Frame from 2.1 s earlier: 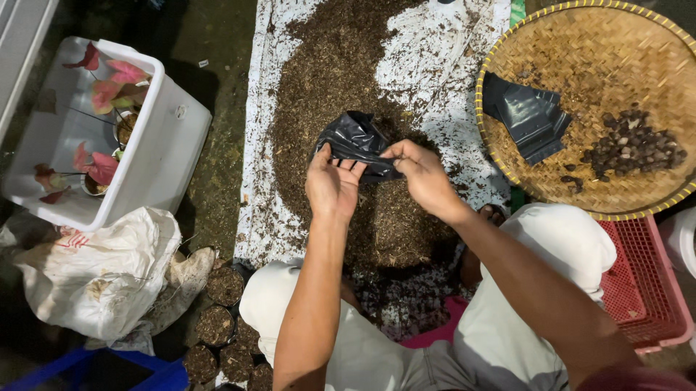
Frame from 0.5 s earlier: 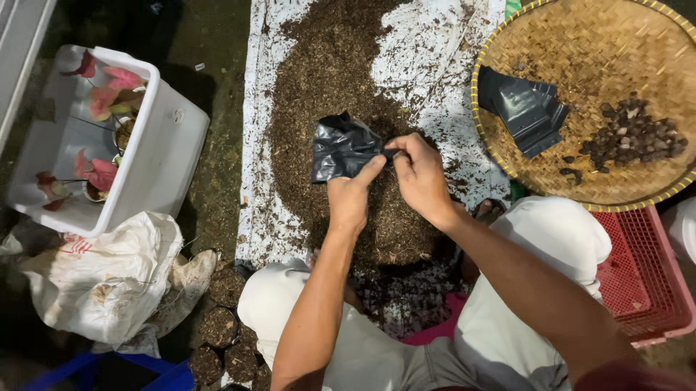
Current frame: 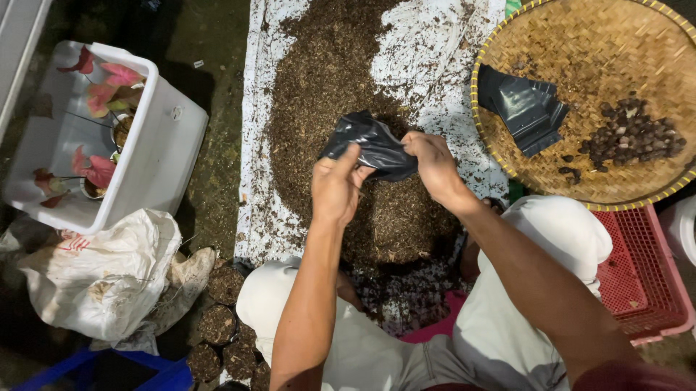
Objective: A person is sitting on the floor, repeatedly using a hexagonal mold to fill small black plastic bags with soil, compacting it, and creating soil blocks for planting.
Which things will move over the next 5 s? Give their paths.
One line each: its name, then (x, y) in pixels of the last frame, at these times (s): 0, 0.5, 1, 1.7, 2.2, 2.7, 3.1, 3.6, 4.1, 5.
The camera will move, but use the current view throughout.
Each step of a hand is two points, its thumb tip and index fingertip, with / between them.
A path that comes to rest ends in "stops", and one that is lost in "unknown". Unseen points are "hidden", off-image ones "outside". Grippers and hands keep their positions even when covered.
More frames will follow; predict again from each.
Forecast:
black plastic planting bag: (368, 146) (359, 149) (354, 148) (336, 147) (318, 153) (326, 159) (319, 153) (336, 150) (326, 150) (334, 141)
left hand: (360, 151)/(362, 143) (351, 149)/(351, 150) (340, 147)/(340, 151) (329, 147)/(342, 150) (289, 153)/(308, 156) (312, 156)/(318, 163) (292, 152)/(305, 145) (308, 145)/(314, 147) (305, 147)/(310, 151) (308, 142)/(319, 143)
right hand: (410, 152)/(405, 167) (398, 168)/(397, 183) (394, 172)/(395, 186) (366, 170)/(383, 157) (366, 158)/(358, 149) (345, 157)/(350, 145) (627, 127)/(652, 110) (590, 319)/(597, 333) (560, 198)/(546, 203) (538, 189)/(541, 193)

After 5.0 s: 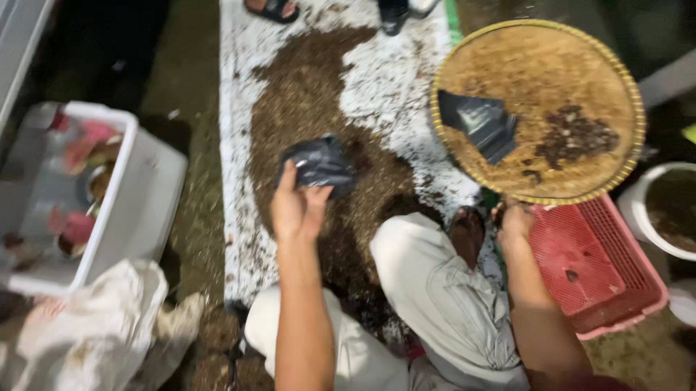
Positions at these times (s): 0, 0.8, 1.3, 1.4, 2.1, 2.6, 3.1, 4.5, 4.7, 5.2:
black plastic planting bag: (316, 166) (331, 156) (350, 172) (350, 172) (384, 161) (379, 163) (383, 150) (361, 159) (356, 165) (369, 151)
left hand: (292, 170)/(302, 170) (308, 168)/(321, 166) (323, 160)/(332, 168) (323, 161)/(333, 168) (362, 159)/(360, 179) (362, 168)/(355, 170) (363, 151)/(363, 157) (365, 177)/(349, 159) (357, 165)/(362, 174) (354, 166)/(350, 149)
right hand: (507, 194)/(510, 197) (372, 184)/(377, 167) (380, 197)/(379, 185) (382, 188)/(380, 183) (387, 176)/(396, 177) (399, 167)/(398, 175) (394, 169)/(411, 171) (389, 171)/(403, 162) (389, 176)/(396, 172) (406, 175)/(407, 167)

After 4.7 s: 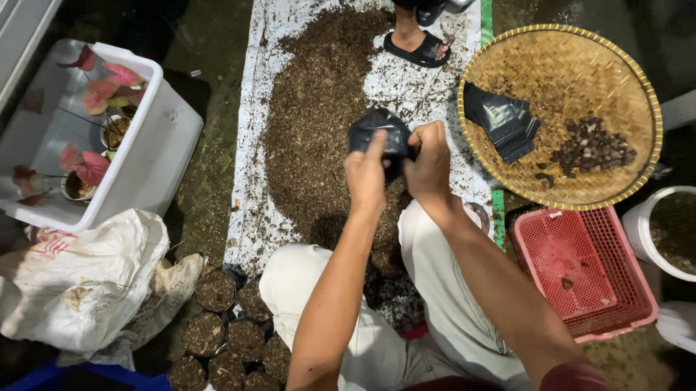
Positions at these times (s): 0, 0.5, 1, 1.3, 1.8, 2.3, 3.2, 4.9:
black plastic planting bag: (380, 139) (394, 127) (410, 125) (415, 136) (403, 139) (326, 156) (362, 175) (354, 193)
round woven bamboo tray: (560, 116) (560, 116) (560, 116) (560, 116) (560, 116) (560, 116) (558, 125) (546, 123)
left hand: (382, 138)/(385, 148) (378, 139)/(376, 123) (410, 149)/(380, 157) (386, 161)/(377, 158) (377, 153)/(359, 149) (298, 187)/(295, 168) (327, 182)/(329, 170) (320, 193)/(322, 179)
right hand: (409, 156)/(417, 151) (426, 157)/(429, 148) (445, 147)/(451, 143) (444, 139)/(456, 133) (431, 141)/(443, 135) (380, 135)/(388, 140) (537, 186)/(532, 187) (508, 197)/(511, 197)

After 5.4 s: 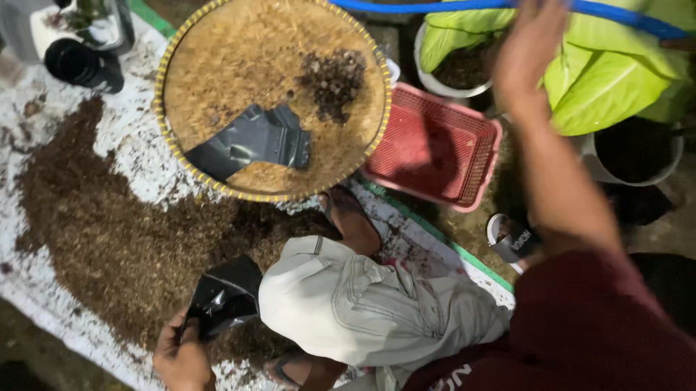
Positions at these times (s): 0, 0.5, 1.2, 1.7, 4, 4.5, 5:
black plastic planting bag: (226, 296) (237, 282) (238, 279) (236, 286) hidden hidden (222, 334)
round woven bamboo tray: (273, 95) (273, 95) (273, 95) (273, 95) hidden (267, 46) (288, 64)
long blue pipe: (533, 4) (504, 61) (477, 113) (476, 100) hidden (515, 160) (515, 160)
left hand: (195, 328)/(186, 316) (208, 308)/(201, 294) (213, 306)/(205, 291) (212, 310)/(204, 299) unknown

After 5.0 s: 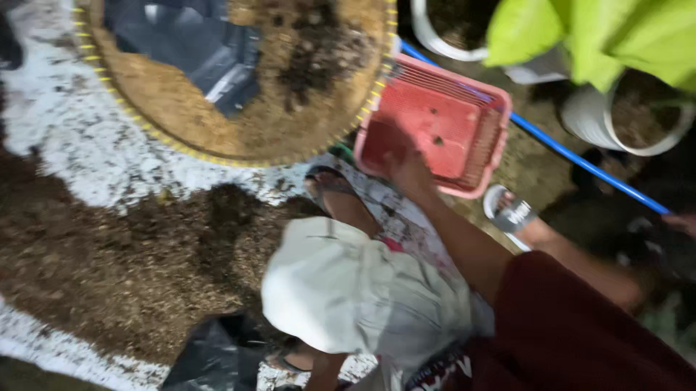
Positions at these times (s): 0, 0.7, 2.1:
black plastic planting bag: (217, 354) (237, 316) (262, 351)
left hand: (350, 325)/(347, 308) (233, 359)/(207, 356) (259, 372)/(247, 378)
right hand: (389, 157)/(392, 152) (244, 308)/(223, 284) (283, 346)/(278, 333)

